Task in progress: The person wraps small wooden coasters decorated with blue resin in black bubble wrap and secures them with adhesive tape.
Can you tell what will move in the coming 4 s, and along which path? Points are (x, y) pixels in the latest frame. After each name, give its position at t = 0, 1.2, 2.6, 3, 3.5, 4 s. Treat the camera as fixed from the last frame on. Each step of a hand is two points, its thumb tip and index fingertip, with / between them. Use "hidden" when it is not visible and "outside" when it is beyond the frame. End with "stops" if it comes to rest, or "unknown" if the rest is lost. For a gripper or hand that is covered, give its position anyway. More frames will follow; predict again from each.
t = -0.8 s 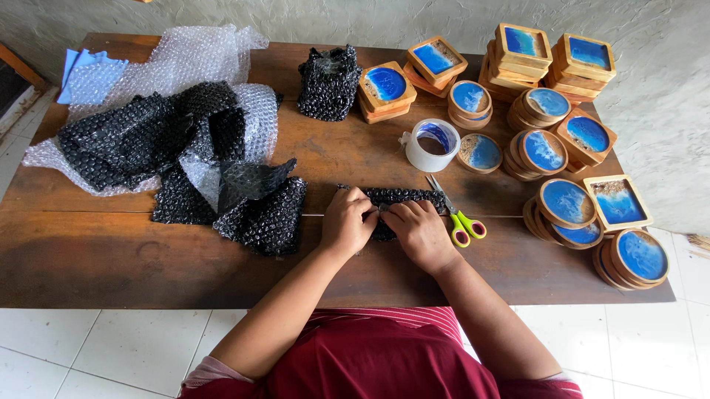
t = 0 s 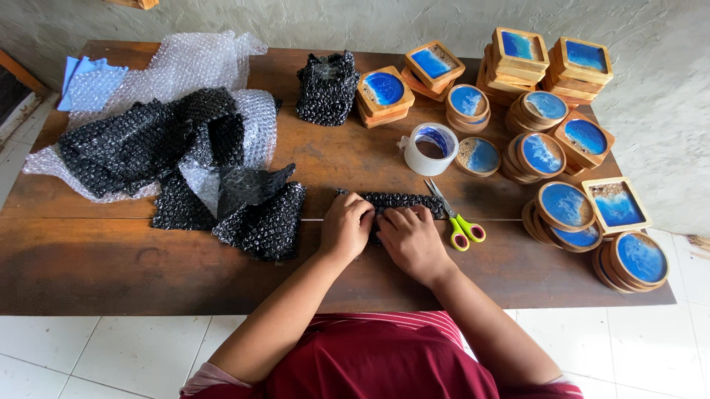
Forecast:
black bubble wrap bundle: (388, 211) (389, 216) (384, 222) stops
left hand: (372, 213)/(370, 214) (376, 247)/(393, 231) (373, 163)/(377, 162) (374, 166)/(371, 156) (383, 194)/(383, 178) (392, 162)/(391, 160)
right hand: (381, 230)/(380, 221) (418, 234)/(412, 219) (381, 193)/(386, 195) (380, 198)/(385, 186) (384, 199)/(382, 190) (421, 175)/(422, 158)

